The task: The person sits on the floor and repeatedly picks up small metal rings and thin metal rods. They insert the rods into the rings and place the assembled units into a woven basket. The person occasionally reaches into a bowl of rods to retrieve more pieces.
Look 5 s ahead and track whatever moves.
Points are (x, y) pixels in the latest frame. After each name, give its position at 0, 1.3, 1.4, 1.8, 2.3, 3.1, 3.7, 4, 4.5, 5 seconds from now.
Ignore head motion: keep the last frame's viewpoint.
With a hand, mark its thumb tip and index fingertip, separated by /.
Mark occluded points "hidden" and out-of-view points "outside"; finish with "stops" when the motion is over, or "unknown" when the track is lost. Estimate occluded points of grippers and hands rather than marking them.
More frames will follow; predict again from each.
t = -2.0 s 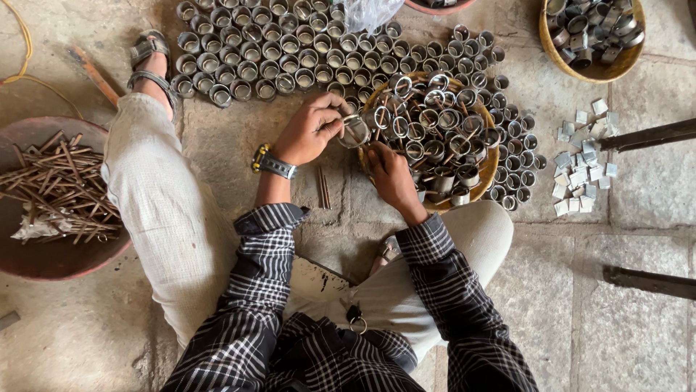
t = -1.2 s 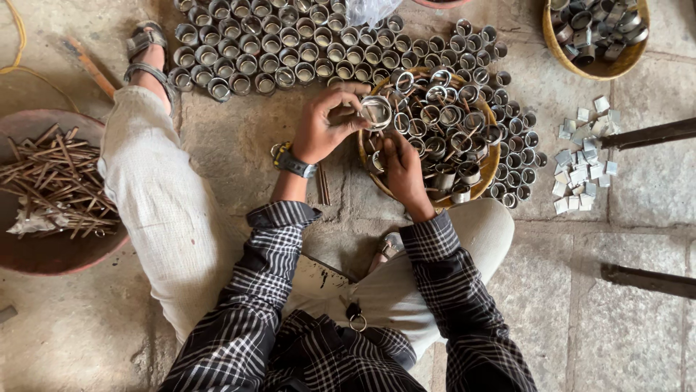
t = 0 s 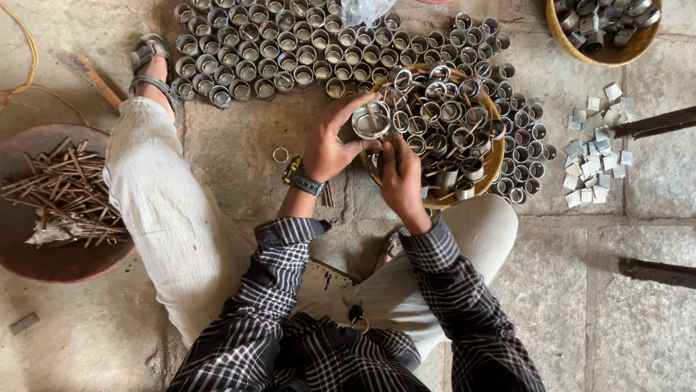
short steel ring cup: (371, 120) (373, 121) (384, 130) (388, 133) (378, 127) (378, 130) (378, 125) (380, 129) (383, 134) (385, 133)
thin copper-colored rod: (371, 117) (373, 118) (385, 128) (388, 130) hidden hidden (377, 125) (380, 128) (383, 132) (386, 132)
left hand: (379, 141)/(370, 92) (376, 139)/(371, 95) (384, 144)/(385, 106) (383, 149)/(393, 108) (377, 140)/(385, 102) (375, 144)/(390, 107) (365, 131)/(384, 104) (375, 138)/(386, 106) (378, 146)/(390, 109) (382, 149)/(392, 110)
right hand: (384, 143)/(375, 148) (398, 145)/(408, 110) (392, 149)/(400, 104) (398, 140)/(401, 109) (381, 151)/(390, 132) (377, 151)/(390, 136) (366, 159)/(399, 122) (398, 139)/(410, 104) (391, 136)/(396, 123) (404, 137)/(401, 123)

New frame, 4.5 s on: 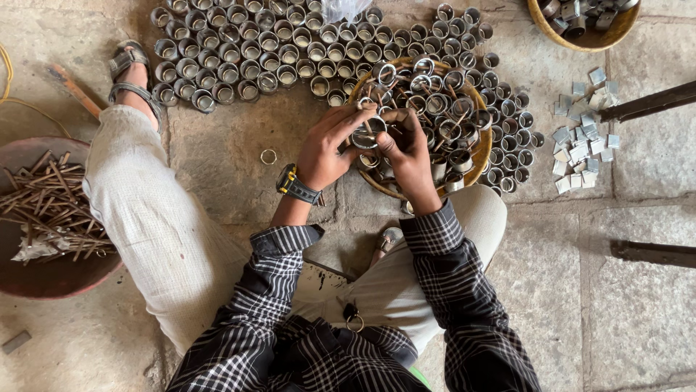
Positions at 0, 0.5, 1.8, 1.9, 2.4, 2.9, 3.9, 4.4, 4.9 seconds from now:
short steel ring cup: (369, 132) (370, 130) (375, 107) (405, 83) (424, 66) (423, 45) hidden hidden hidden
thin copper-colored rod: (369, 130) (371, 129) (376, 107) (405, 83) hidden hidden hidden hidden hidden
thin copper-colored rod: hidden hidden (317, 181) (317, 181) (317, 181) (317, 181) (317, 181) (317, 181) (312, 165)
left hand: (365, 144)/(373, 106) (369, 146)/(375, 107) (351, 135)/(322, 82) (338, 128)/(309, 75) (325, 118)/(301, 70) (324, 119)/(309, 74) (223, 104)/(219, 99) (271, 104)/(252, 85) (267, 96)/(257, 94)
right hand: (377, 133)/(382, 119) (389, 134)/(385, 119) (390, 114)/(386, 109) (417, 85)/(418, 83) (419, 77)/(419, 69) (432, 37)/(432, 30) (306, 148)/(312, 142) (315, 181)/(322, 179) (318, 172)/(325, 179)

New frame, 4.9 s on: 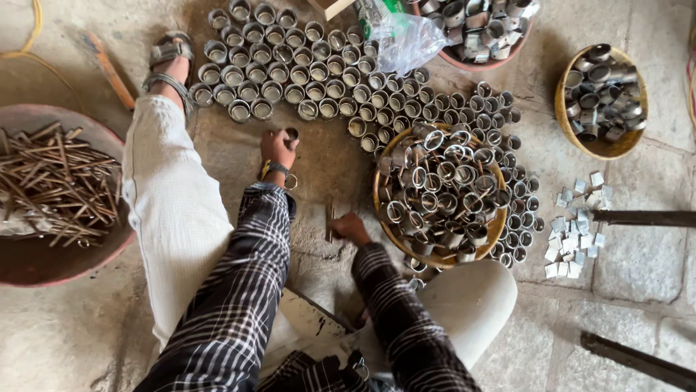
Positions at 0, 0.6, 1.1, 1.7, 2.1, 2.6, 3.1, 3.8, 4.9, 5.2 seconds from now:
short steel ring cup: (289, 136) (349, 173) (362, 178) (389, 202) (416, 197) (400, 209) (510, 177) (523, 195) hidden hidden
thin copper-colored rod: (332, 221) (389, 222) (392, 242) (407, 252) hidden hidden hidden hidden hidden hidden
left hand: (296, 139)/(287, 135) (334, 161)/(339, 158) (352, 183)/(349, 171) (380, 210)/(385, 201) (402, 206)/(410, 199) (383, 214)/(395, 212) (386, 202)/(386, 175) (380, 189)/(379, 164) (268, 117)/(244, 100) (261, 118)/(242, 86)
right hand: (329, 223)/(335, 231) (391, 231)/(388, 215) (395, 247)/(390, 229) (406, 243)/(402, 227) (421, 228)/(421, 220) (412, 213)/(405, 209) (499, 174)/(498, 174) (502, 194)/(518, 195) (334, 258)/(334, 241) (335, 247)/(336, 233)

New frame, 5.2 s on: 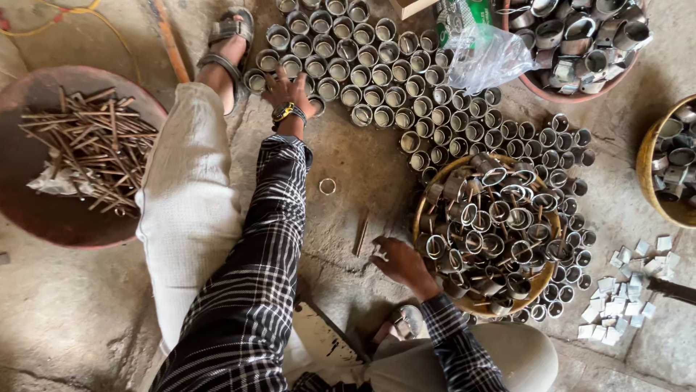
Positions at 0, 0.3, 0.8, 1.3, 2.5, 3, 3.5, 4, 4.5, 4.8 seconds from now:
short steel ring cup: hidden hidden hidden hidden (355, 214) (432, 225) (459, 246) (442, 220) (421, 189) (424, 195)
thin copper-colored rod: (361, 236) (361, 236) (361, 236) (359, 232) (422, 233) (465, 213) (480, 218) (483, 222) (454, 238) (449, 240)
short steel ring cup: hidden hidden hidden hidden (351, 198) (360, 217) stops
short steel ring cup: hidden hidden hidden (284, 136) (324, 207) (333, 229) stops
short steel ring cup: hidden hidden hidden (305, 126) (344, 197) stops
short steel ring cup: hidden hidden hidden (324, 140) (370, 204) stops
left hand: (315, 110)/(302, 74) (302, 108)/(294, 75) (296, 117)/(293, 89) (320, 135)/(302, 124) (353, 222)/(352, 220) (416, 224)/(421, 218) (462, 271)/(451, 255) (435, 222)/(436, 210) (419, 205)/(415, 193) (420, 214)/(419, 202)
right hand: (369, 259)/(372, 244) (366, 261)/(371, 246) (366, 258)/(370, 245) (360, 236)/(368, 234) (419, 267)/(417, 265) (453, 233)/(445, 225) (469, 237)/(455, 224) (476, 248)/(469, 242) (465, 280)/(464, 277) (466, 282)/(462, 277)

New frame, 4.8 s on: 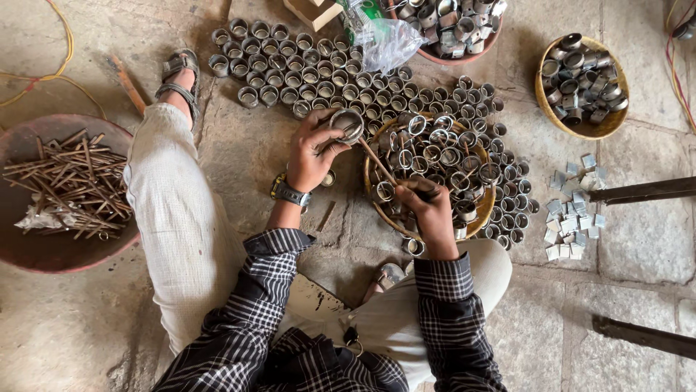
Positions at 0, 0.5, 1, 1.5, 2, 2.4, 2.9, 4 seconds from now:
short steel ring cup: (346, 126) (350, 129) (351, 128) (370, 146) (379, 161) (397, 165) (482, 132) hidden
thin copper-colored rod: (377, 161) (381, 162) (383, 160) (398, 175) (364, 149) (389, 161) hidden hidden
left hand: (349, 145)/(342, 132) (353, 148)/(348, 134) (356, 149)/(349, 137) (370, 166)/(369, 156) (373, 178)/(378, 171) (380, 181)/(388, 149) (344, 139)/(334, 107) (315, 189)/(312, 178)
right hand: (399, 190)/(396, 188) (402, 189)/(404, 184) (405, 186)/(407, 182) (406, 186)/(408, 179) (391, 177)/(391, 175) (408, 167)/(406, 160) (480, 135)/(486, 127) (368, 184)/(369, 182)

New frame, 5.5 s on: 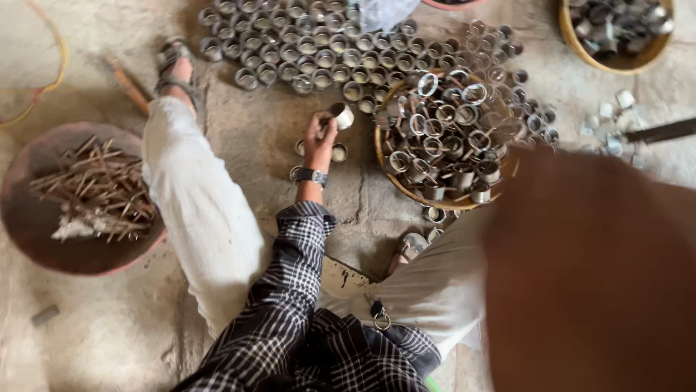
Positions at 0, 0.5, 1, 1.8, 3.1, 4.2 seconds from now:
short steel ring cup: (340, 117) (351, 133) (355, 140) (359, 121) (385, 141) (469, 107)
left hand: (335, 123)/(333, 120) (343, 133)/(343, 120) (346, 136)/(348, 131) (357, 136)/(348, 127) (380, 161)/(385, 152) (331, 177)/(328, 166)
right hand: (511, 221)/(529, 242) (413, 157)/(408, 157) (384, 161)/(384, 159) (394, 166)/(390, 163) (403, 153)/(402, 152) (459, 120)/(470, 116)

